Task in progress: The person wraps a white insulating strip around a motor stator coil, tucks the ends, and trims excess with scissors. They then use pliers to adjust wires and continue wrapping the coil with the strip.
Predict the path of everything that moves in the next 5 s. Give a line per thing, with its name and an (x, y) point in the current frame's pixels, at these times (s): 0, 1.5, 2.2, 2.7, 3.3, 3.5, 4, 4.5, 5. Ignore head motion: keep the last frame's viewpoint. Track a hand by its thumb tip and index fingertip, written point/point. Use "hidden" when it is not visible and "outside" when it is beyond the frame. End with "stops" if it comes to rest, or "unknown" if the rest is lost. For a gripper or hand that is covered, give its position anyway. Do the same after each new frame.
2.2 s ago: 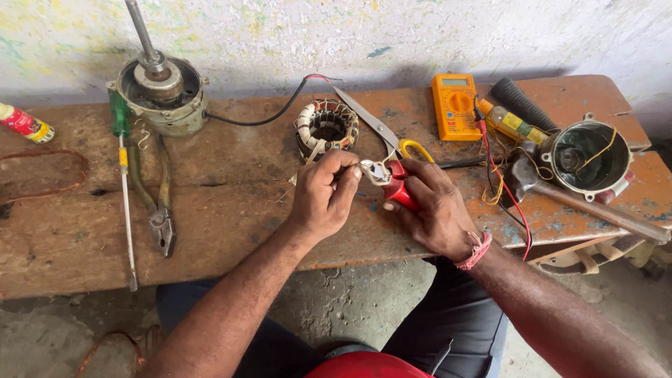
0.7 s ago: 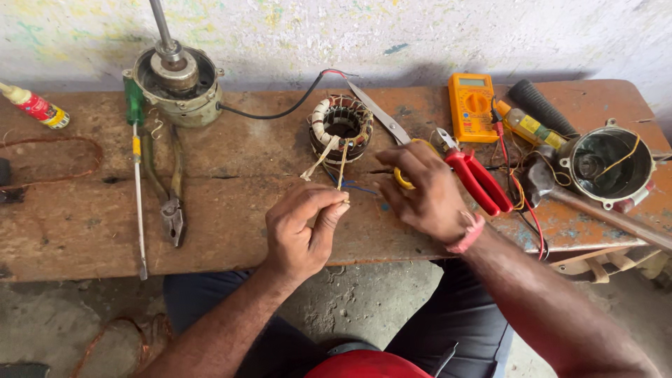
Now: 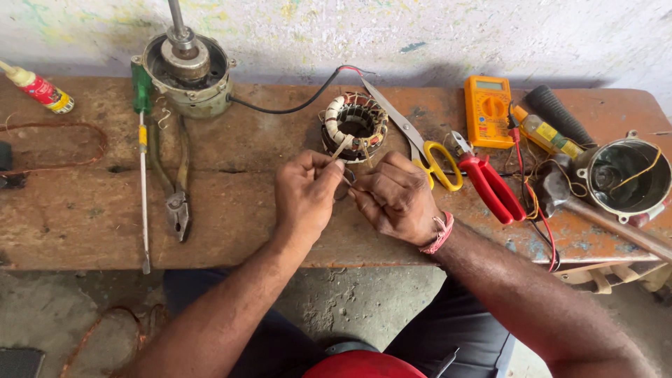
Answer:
white insulating strip: (340, 150) (345, 137) (346, 148) (343, 155) (342, 155) (342, 155) (335, 166) (346, 147) (352, 141)
left hand: (338, 162)/(338, 171) (337, 128)/(337, 122) (338, 151)/(363, 112) (345, 139)/(355, 131) (348, 132)/(338, 139) (351, 132)/(341, 136) (348, 122)/(341, 117) (348, 95)/(349, 100) (350, 115)/(345, 102)
right hand: (354, 193)/(359, 186) (352, 165)/(367, 165) (352, 161)/(364, 160) (357, 159)/(368, 159) (350, 162)/(364, 156) (352, 168)/(362, 158) (360, 175)/(349, 157) (363, 162)/(362, 157) (358, 122)/(362, 119)

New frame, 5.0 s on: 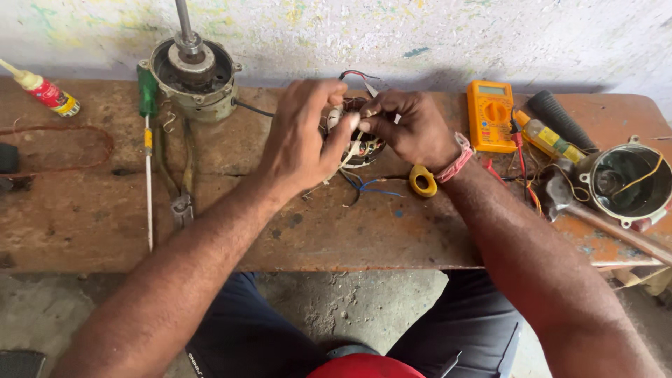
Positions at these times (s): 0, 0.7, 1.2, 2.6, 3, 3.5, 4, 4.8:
white insulating strip: (354, 145) (352, 122) (356, 124) (354, 148) (355, 161) (352, 149) (350, 149) (362, 139)
left hand: (352, 119)/(348, 107) (371, 167)/(362, 138) (362, 160)/(367, 140) (357, 175)/(348, 176) (350, 175)/(349, 171) (343, 177)/(339, 174) (350, 198)/(347, 196) (370, 187)/(377, 174)
right hand: (360, 126)/(364, 123) (359, 105)/(353, 103) (358, 103)/(359, 104) (361, 108)/(361, 101) (348, 145)/(352, 143) (368, 127)/(370, 125) (379, 109)/(388, 111) (372, 108)/(373, 109)

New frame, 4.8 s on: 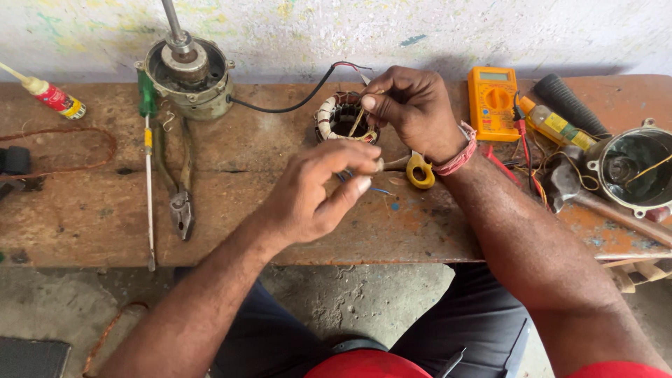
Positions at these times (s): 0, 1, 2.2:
white insulating strip: (354, 132) (336, 129) (355, 141)
left hand: (362, 181)/(368, 168) (303, 109)/(303, 97) (327, 121)/(334, 104)
right hand: (365, 99)/(367, 100) (376, 117)/(376, 124) (378, 143)/(378, 149)

